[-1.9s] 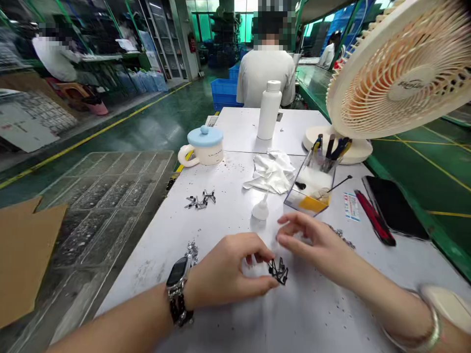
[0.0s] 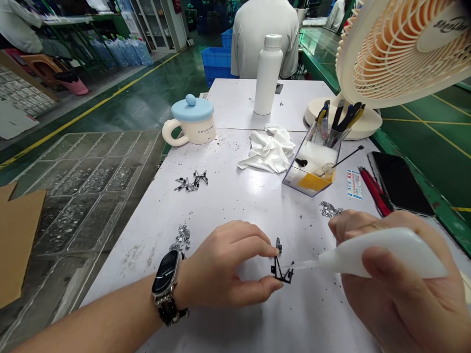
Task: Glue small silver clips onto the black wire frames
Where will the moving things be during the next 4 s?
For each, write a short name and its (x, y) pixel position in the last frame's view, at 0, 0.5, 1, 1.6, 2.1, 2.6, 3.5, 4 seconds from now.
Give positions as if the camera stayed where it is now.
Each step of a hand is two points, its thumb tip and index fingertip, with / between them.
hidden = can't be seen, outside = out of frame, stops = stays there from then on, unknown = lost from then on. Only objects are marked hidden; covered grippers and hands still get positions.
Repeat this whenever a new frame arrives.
black wire frame: (282, 272) (282, 271) (280, 262) (281, 263) (293, 304) hidden hidden outside
small white glue bottle: (379, 255) (377, 255) (408, 249) (400, 248) (334, 204) (247, 189) (247, 185) (247, 185)
small silver clip: hidden hidden hidden hidden hidden hidden (205, 251) (235, 219)
left hand: (281, 284)/(282, 258) (281, 283)/(282, 258) (277, 276)/(280, 249) (277, 277)/(280, 250) (296, 326)/(292, 287) outside/(296, 335) outside outside/(297, 339)
right hand: (368, 243)/(363, 249) (367, 245)/(361, 251) (397, 234)/(389, 235) (378, 234)/(380, 236) (330, 198)/(341, 199) (247, 194)/(262, 169) (217, 251)/(211, 246) (242, 224)/(238, 221)

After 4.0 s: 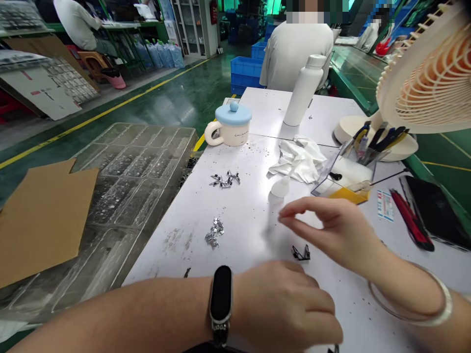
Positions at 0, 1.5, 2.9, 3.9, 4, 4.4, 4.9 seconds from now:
black wire frame: (334, 349) (306, 252) (324, 269) (320, 268) (321, 268) (319, 267) (327, 260)
small silver clip: (280, 217) (310, 251) hidden hidden hidden hidden hidden
left hand: (338, 351)/(334, 337) (310, 259)/(307, 248) (325, 282)/(315, 257) (326, 281)/(315, 261) (323, 280)/(314, 260) (321, 278)/(315, 260) (331, 278)/(323, 251)
right hand: (286, 222)/(283, 218) (311, 252)/(311, 250) (346, 270)/(347, 248) (325, 264)/(322, 266) (327, 263)/(325, 267) (324, 264)/(322, 268) (344, 276)/(345, 247)

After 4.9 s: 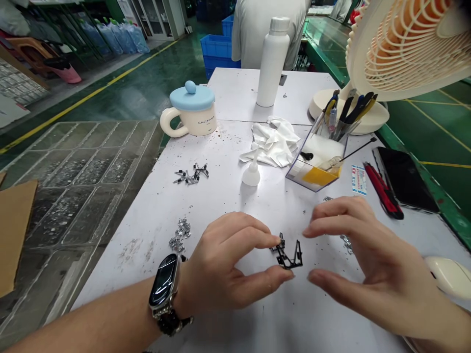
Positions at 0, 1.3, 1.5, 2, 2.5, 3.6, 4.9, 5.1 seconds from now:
black wire frame: (288, 257) (290, 254) (290, 254) (291, 259) (296, 262) (298, 266) (289, 249) (289, 252)
left hand: (293, 276)/(283, 248) (286, 262)/(278, 260) (285, 263)/(280, 261) (287, 271)/(282, 270) (294, 277)/(287, 267) (278, 274)/(305, 269) (284, 255)/(286, 265) (284, 257)/(285, 266)
right hand: (311, 268)/(309, 237) (301, 254)/(315, 246) (299, 254)/(312, 245) (314, 261)/(313, 255) (315, 264)/(319, 253) (313, 265)/(317, 256) (305, 251)/(300, 233) (305, 249)/(294, 246)

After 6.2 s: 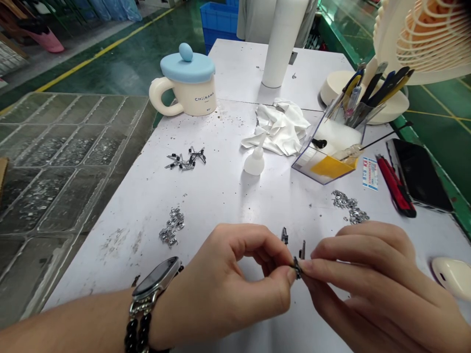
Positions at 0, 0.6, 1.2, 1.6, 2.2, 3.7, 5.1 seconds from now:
black wire frame: (299, 264) (301, 261) (300, 262) (296, 263) (301, 262) (321, 249) (313, 249)
left hand: (290, 277)/(294, 280) (290, 274)/(296, 279) (295, 271)/(292, 282) (287, 278)/(289, 288) (293, 275)/(294, 284) (273, 234)/(292, 245) (315, 292)/(286, 242)
right hand: (314, 268)/(308, 273) (312, 270)/(315, 278) (316, 265)/(316, 274) (312, 267)/(306, 275) (316, 268)/(314, 272) (324, 247)/(335, 228) (316, 247)/(325, 230)

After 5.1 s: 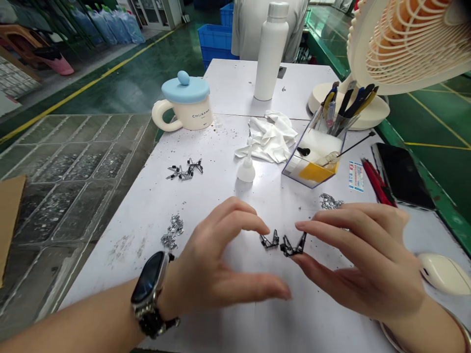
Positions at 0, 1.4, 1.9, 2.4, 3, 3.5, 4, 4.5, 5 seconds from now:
black wire frame: (293, 246) (276, 257) (278, 257) (278, 256) (282, 263) stops
thin black applicator stick: (355, 145) (344, 153) (319, 208) (310, 215) (329, 172) (342, 142) stops
small silver clip: hidden hidden hidden hidden hidden (325, 200) (333, 197) (334, 200) (335, 208)
left hand: (288, 280)/(266, 239) (281, 268)/(271, 250) (280, 267)/(269, 251) (278, 264)/(269, 249) (275, 268)/(277, 249) (271, 263)/(276, 241) stops
right hand: (297, 244)/(303, 228) (361, 143)/(363, 127) (333, 187)/(335, 160) (332, 190)/(332, 166) unknown

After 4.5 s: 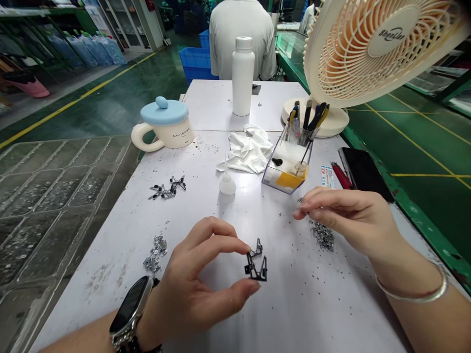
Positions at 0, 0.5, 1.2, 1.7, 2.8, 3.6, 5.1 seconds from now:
small silver clip: (300, 207) (301, 214) (289, 220) (283, 216) (262, 259) (264, 260) (267, 261)
left hand: (249, 279)/(249, 253) (248, 278)/(249, 252) (247, 277)/(249, 253) (262, 275)/(252, 244) (248, 275)/(244, 252) (248, 278)/(244, 255) (251, 280)/(246, 248)
right hand: (310, 216)/(306, 211) (300, 221)/(303, 212) (290, 228)/(299, 220) (291, 225)/(291, 218) (261, 259)/(261, 257) (263, 258)/(261, 260) (263, 276)/(265, 249)

